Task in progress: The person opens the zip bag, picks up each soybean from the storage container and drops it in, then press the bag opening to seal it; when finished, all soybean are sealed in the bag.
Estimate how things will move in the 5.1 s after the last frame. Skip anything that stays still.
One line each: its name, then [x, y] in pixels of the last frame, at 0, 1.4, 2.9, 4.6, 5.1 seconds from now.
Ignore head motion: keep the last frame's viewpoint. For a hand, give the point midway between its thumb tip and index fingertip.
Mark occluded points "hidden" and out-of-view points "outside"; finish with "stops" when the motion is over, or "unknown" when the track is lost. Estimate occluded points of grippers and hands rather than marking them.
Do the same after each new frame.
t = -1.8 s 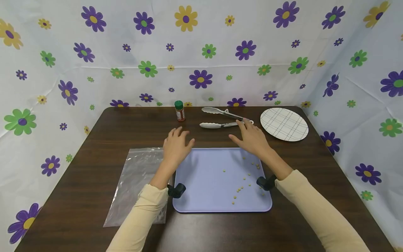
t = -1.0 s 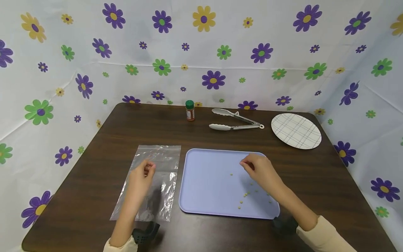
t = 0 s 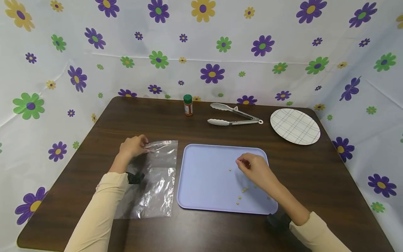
clear plastic zip bag: [149, 178] [210, 176] stops
left hand: [146, 148] [198, 161] [212, 162] [212, 176] [213, 192]
right hand: [237, 165] [229, 146] [226, 163] [224, 159] [223, 156]

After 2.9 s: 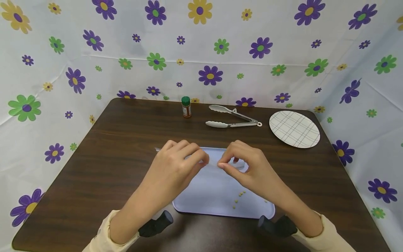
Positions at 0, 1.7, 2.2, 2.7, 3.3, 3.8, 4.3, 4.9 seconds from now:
clear plastic zip bag: [200, 185] [199, 184] [202, 185] [198, 188] [196, 201] [196, 203] [179, 219] [172, 214]
left hand: [206, 166] [205, 180] [206, 197] [202, 198] [186, 173] [182, 183] [163, 200] [153, 189]
right hand: [219, 168] [219, 163] [218, 160] [220, 160] [216, 170] [214, 176] [238, 161] [227, 174]

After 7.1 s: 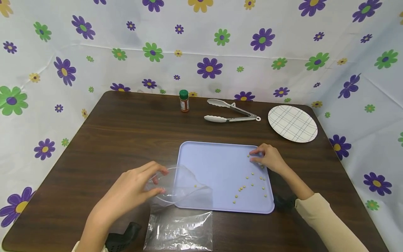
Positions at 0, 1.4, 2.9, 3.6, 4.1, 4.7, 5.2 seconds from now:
clear plastic zip bag: [180, 211] [183, 210] [185, 208] [186, 209] stops
soybean: [248, 156] [184, 180] hidden hidden hidden hidden hidden
soybean: [255, 164] [255, 164] [256, 158] [188, 181] hidden hidden hidden
left hand: [164, 185] [169, 182] [169, 183] [172, 182] stops
right hand: [251, 158] [183, 179] [257, 158] [188, 181] [250, 146] [263, 168] [256, 163]

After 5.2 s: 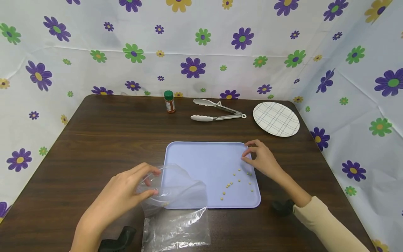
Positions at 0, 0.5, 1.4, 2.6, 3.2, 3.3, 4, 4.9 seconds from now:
soybean: [242, 158] [179, 183] [194, 180] hidden hidden hidden hidden hidden
soybean: hidden hidden [248, 163] [180, 177] [200, 178] [199, 179] hidden hidden
soybean: [239, 170] [239, 170] [239, 170] [239, 170] [239, 170] [239, 170] [239, 169] [181, 179]
right hand: [242, 160] [180, 183] [248, 163] [181, 177] [236, 165] [241, 168] [240, 171] [181, 180]

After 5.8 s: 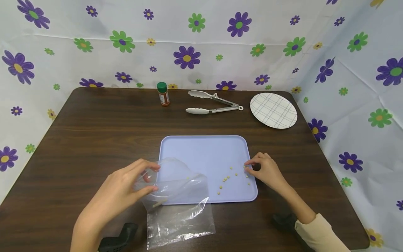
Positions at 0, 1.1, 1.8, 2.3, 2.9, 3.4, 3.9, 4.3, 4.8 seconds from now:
soybean: [245, 167] [214, 149] [193, 173] hidden hidden hidden hidden hidden hidden
soybean: [246, 169] [246, 169] [246, 169] [246, 169] [243, 168] [191, 167] [189, 176] [186, 175] hidden
right hand: [246, 169] [217, 151] [216, 158] [249, 170] [246, 171] [197, 168] [203, 164] [236, 168] [230, 170]

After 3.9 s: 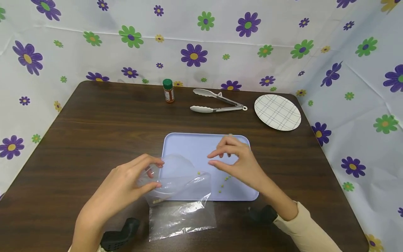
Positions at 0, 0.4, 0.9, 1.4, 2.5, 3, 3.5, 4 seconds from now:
soybean: [233, 168] [233, 168] [233, 167] [229, 157] [236, 161] stops
right hand: [209, 162] [239, 168] [233, 169] [229, 160] [227, 149] [237, 142] [245, 157] [235, 164]

